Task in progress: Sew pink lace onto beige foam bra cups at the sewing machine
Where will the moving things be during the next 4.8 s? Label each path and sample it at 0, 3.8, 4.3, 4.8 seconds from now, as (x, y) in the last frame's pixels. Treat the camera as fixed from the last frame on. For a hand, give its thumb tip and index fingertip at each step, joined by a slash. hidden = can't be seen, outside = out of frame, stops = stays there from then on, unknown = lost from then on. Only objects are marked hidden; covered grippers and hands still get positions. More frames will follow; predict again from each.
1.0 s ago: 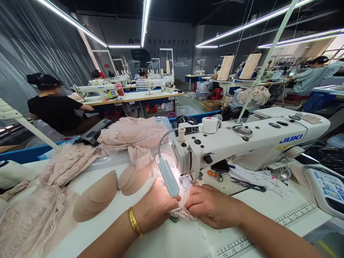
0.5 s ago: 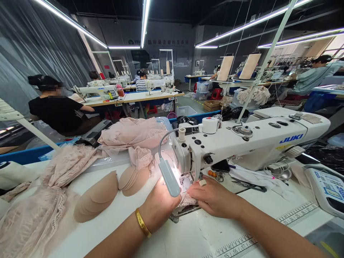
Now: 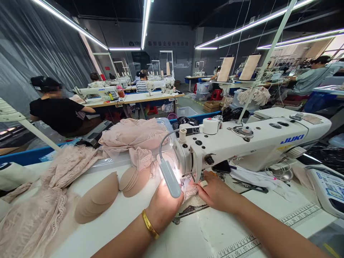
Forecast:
foam bra cup covered with pink lace: (186, 189) (184, 194) (166, 168) (166, 169)
right hand: (200, 186)/(196, 190) (199, 197)/(194, 202) (197, 192)/(193, 197) (198, 193)/(194, 197)

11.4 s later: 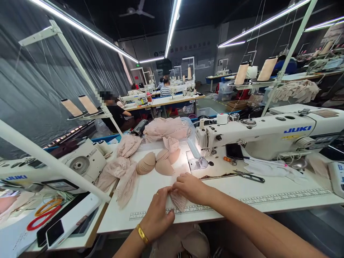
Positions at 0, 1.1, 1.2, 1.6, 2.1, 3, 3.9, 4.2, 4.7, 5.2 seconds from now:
pink lace piece: (178, 198) (184, 201) (184, 201) (184, 201) (192, 214) (195, 171) (177, 163) (177, 162) (178, 156) (178, 156)
beige foam bra cup: hidden (149, 159) (149, 161) (181, 184) (189, 198) (195, 173) (196, 170) (186, 160) (184, 156) (183, 154)
left hand: (171, 211)/(175, 191) (151, 159)/(153, 159) (149, 154)/(149, 155) (170, 183)/(166, 185) (190, 192)/(187, 184) (191, 173)/(191, 177) (195, 172)/(201, 173) (197, 170)/(201, 171) (198, 165)/(201, 166) (197, 163)/(200, 164)
right hand: (178, 190)/(175, 192) (191, 174)/(192, 173) (191, 173)/(193, 172) (195, 168)/(193, 172) (199, 180)/(197, 178) (207, 169)/(202, 174) (209, 172)/(203, 175) (210, 170)/(206, 173) (211, 166)/(204, 168) (212, 167)/(206, 168)

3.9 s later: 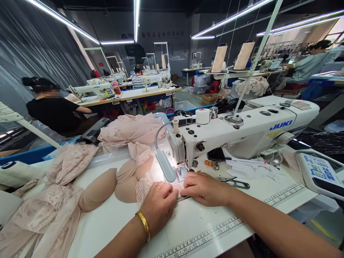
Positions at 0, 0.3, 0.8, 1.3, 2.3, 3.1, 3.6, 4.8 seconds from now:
pink lace piece: (146, 188) (146, 184) (149, 174) (148, 173) (137, 227) (160, 248) (164, 241) (185, 222)
beige foam bra cup: (173, 192) (160, 178) (157, 171) (156, 169) (148, 218) (172, 252) (176, 241) (178, 204)
left hand: (172, 197)/(179, 195) (174, 192)/(180, 191) (175, 182)/(180, 182) (175, 180)/(178, 179) outside/(154, 257) (152, 233)/(164, 220) (157, 225)/(162, 219) (171, 223)/(171, 232)
right hand: (190, 191)/(183, 197) (191, 187)/(187, 192) (192, 180)/(184, 183) (193, 181)/(186, 183) (163, 218)/(168, 197) outside/(182, 223) (186, 241)/(187, 204) (186, 186)/(187, 197)

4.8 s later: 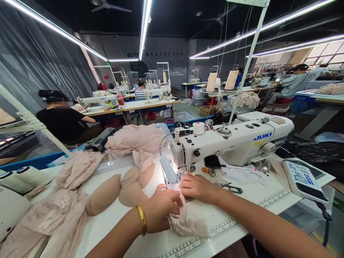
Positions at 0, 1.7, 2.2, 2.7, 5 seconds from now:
pink lace piece: (185, 222) (179, 191) (181, 188) (183, 183) (180, 185)
beige foam bra cup: (179, 206) (177, 184) stops
left hand: (173, 223)/(173, 230) (171, 199)/(173, 204) (170, 188)/(171, 197) (176, 186)/(183, 185) unknown
right hand: (186, 190)/(187, 200) (193, 194)/(188, 201) (196, 188)/(196, 195) (194, 179)/(191, 182) (195, 177)/(194, 184)

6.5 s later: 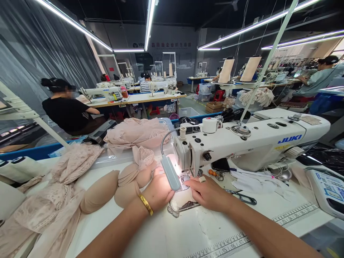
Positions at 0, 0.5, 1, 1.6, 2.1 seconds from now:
pink lace piece: (164, 169) (142, 199) stops
beige foam bra cup: (165, 171) (143, 203) stops
pink lace piece: (62, 229) (62, 229) (56, 245) outside (153, 242)
left hand: (175, 186)/(180, 187) (131, 255)/(135, 242) outside/(32, 256) outside (123, 213)/(135, 200)

